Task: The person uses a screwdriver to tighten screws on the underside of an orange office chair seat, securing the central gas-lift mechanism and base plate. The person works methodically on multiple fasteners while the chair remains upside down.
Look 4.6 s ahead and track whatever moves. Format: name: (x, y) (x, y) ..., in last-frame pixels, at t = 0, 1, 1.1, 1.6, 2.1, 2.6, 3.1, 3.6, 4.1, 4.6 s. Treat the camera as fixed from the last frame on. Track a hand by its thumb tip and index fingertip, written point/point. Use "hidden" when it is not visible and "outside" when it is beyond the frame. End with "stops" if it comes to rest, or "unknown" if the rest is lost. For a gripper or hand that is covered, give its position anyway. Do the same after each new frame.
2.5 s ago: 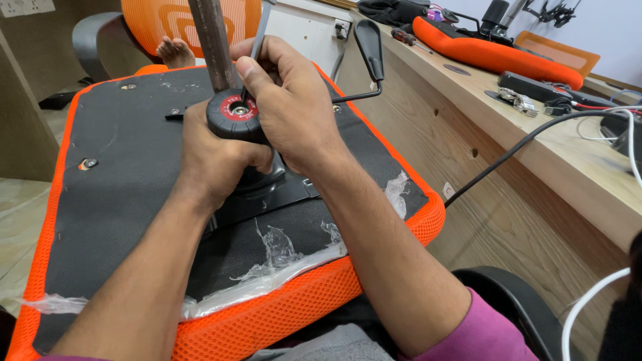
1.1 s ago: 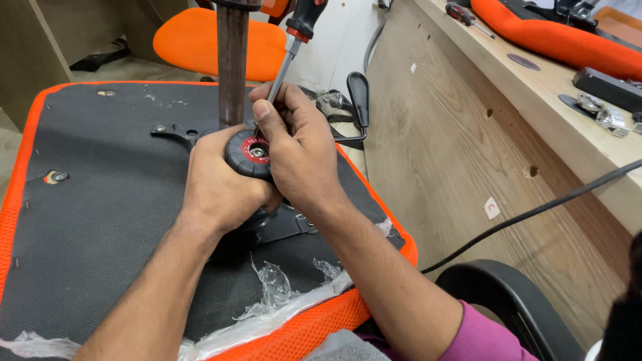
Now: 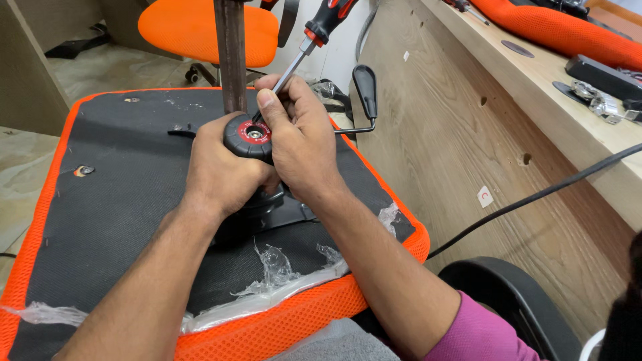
red and black screwdriver: (307, 46) (319, 61) (319, 61) (327, 60) (330, 61) (295, 44) (280, 50) (250, 43) (285, 40) (304, 41)
orange office chair seat with black underside and gas lift: (223, 211) (218, 214) (218, 213) (220, 207) (208, 201) (204, 204) (204, 219) (207, 223) (216, 222) (212, 215)
left hand: (276, 168)/(265, 149) (275, 168)/(267, 151) (276, 169)/(267, 152) (275, 169)/(262, 150) (262, 170)/(252, 144) (258, 164)/(258, 131) (248, 118)/(251, 109) (250, 110)/(252, 110) stops
right hand: (266, 94)/(257, 90) (267, 98)/(263, 92) (267, 97)/(263, 90) (271, 96)/(264, 89) (264, 90)/(260, 82) (260, 85)/(256, 80) (252, 87)/(250, 87) (243, 98)/(240, 86) (251, 91)/(250, 84) (259, 87)/(254, 84)

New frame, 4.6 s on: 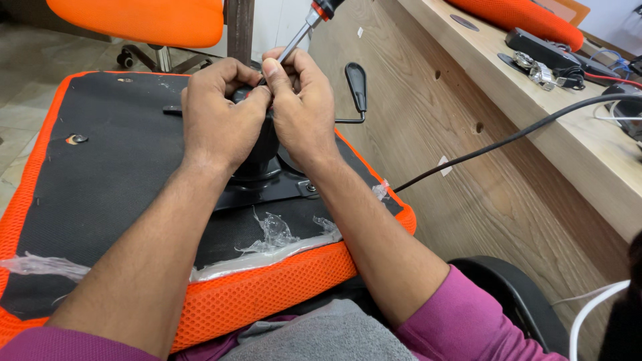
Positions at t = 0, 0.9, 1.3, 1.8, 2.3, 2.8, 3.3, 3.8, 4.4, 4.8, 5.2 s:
red and black screwdriver: (312, 19) (299, 19) (308, 13) (311, 21) (301, 15) (291, 26) (289, 11) (285, 12) (266, 22) (250, 25) (252, 22)
orange office chair seat with black underside and gas lift: (229, 189) (233, 191) (234, 191) (234, 194) (235, 189) (226, 186) (226, 177) (215, 187) stops
left hand: (265, 87)/(260, 86) (261, 87)/(260, 88) (262, 84)/(261, 87) (260, 88)/(258, 87) (264, 89)/(264, 89) (259, 91)/(259, 93) (264, 87)/(262, 92) (260, 67)/(260, 84) (260, 64)/(261, 75) (258, 36)/(271, 46) (251, 41)/(270, 41)
right hand: (269, 64)/(262, 61) (265, 60)/(259, 55) (267, 61)/(260, 55) (266, 66)/(261, 59) (270, 62)/(263, 51) (265, 64)/(259, 58) (266, 60)/(258, 55) (265, 60)/(253, 55) (257, 69)/(253, 59) (246, 77)/(243, 63) (246, 77)/(243, 57)

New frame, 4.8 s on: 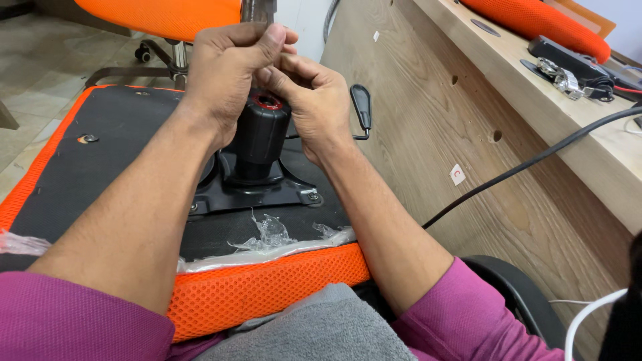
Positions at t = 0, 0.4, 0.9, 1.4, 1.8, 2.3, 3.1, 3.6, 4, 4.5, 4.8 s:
red and black screwdriver: (270, 18) (272, 16) (294, 17) (282, 40) (283, 41) (280, 40) (283, 5) (290, 3) (294, 1) outside outside
left hand: (278, 29)/(291, 40) (271, 34)/(289, 36) (283, 55)/(296, 48) (293, 67)/(288, 60) (287, 63)/(283, 67) (291, 68)/(292, 70) (287, 82)/(287, 84) (282, 82)/(285, 75) (278, 82)/(278, 80) (280, 87)/(277, 86) (289, 87)/(284, 88)
right hand: (263, 73)/(260, 58) (263, 73)/(261, 52) (312, 41)/(293, 54) (276, 8)/(276, 8) (279, 17)/(276, 13) (276, 8)/(277, 1) (265, 49)/(276, 28) (278, 45)/(268, 27) (262, 55)/(266, 34) (274, 56)/(274, 31) (279, 54)/(276, 37)

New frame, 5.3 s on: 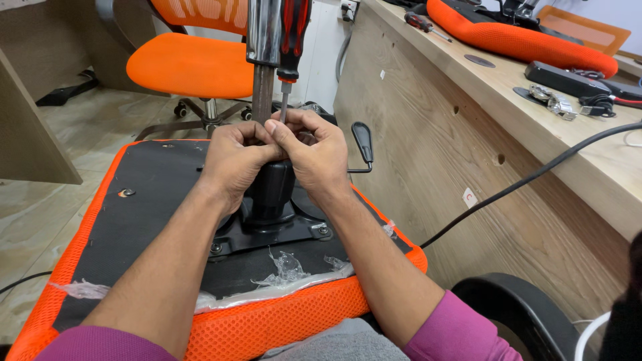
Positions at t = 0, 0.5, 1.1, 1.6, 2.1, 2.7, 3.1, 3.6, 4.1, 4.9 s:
red and black screwdriver: (287, 80) (303, 83) (295, 80) (287, 82) (297, 82) (306, 85) (297, 84) (281, 82) (271, 78) (291, 82)
right hand: (272, 126)/(272, 118) (274, 127)/(273, 119) (273, 127)/(270, 113) (271, 125)/(275, 111) (281, 129)/(276, 111) (281, 130)/(283, 109) (275, 125)/(274, 108) (276, 126)/(270, 115) (271, 126)/(271, 104) (278, 122)/(265, 114)

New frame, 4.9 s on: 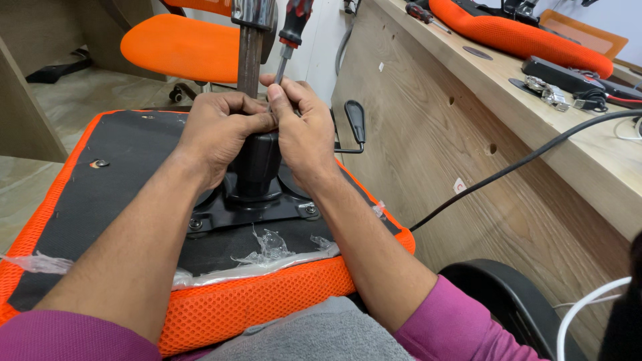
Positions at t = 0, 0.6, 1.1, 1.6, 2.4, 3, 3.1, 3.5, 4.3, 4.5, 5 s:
red and black screwdriver: (288, 46) (284, 44) (283, 47) (282, 46) (274, 46) (277, 46) (279, 45) (294, 48) (285, 45) (280, 43) (287, 42)
left hand: (275, 118)/(271, 118) (275, 118)/(270, 119) (275, 118)/(266, 120) (275, 117)/(265, 119) (274, 117)/(267, 122) (275, 119)/(268, 120) (273, 117)/(272, 116) (277, 116)/(270, 117) (272, 115)/(271, 106) (273, 113)/(267, 104) (277, 106)/(280, 97)
right hand: (272, 88)/(259, 80) (273, 89)/(270, 65) (269, 94)/(273, 65) (262, 91)/(265, 71) (263, 91)/(260, 75) (263, 92)/(267, 69) (269, 92)/(271, 71) (264, 88)/(267, 74) (271, 81)/(262, 68) (270, 78)/(265, 63) (275, 72)/(270, 59)

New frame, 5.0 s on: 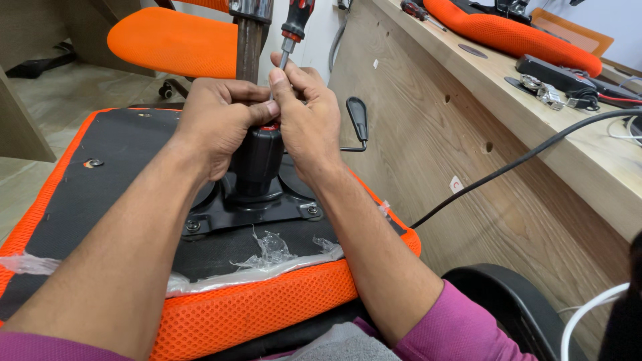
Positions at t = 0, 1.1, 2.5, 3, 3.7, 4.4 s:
red and black screwdriver: (289, 41) (293, 44) (303, 50) (346, 103) (354, 140) (355, 114)
orange office chair seat with black underside and gas lift: (225, 201) (225, 201) (227, 198) (215, 192) (206, 182) (204, 182)
left hand: (279, 107)/(281, 97) (274, 101)/(269, 86) (295, 123)/(270, 95) (280, 122)/(254, 103) (236, 128)/(227, 90) (239, 129)/(228, 89)
right hand: (277, 72)/(271, 59) (274, 80)/(277, 58) (289, 68)/(280, 63) (351, 123)/(345, 134) (354, 160)/(349, 169) (341, 115)/(336, 119)

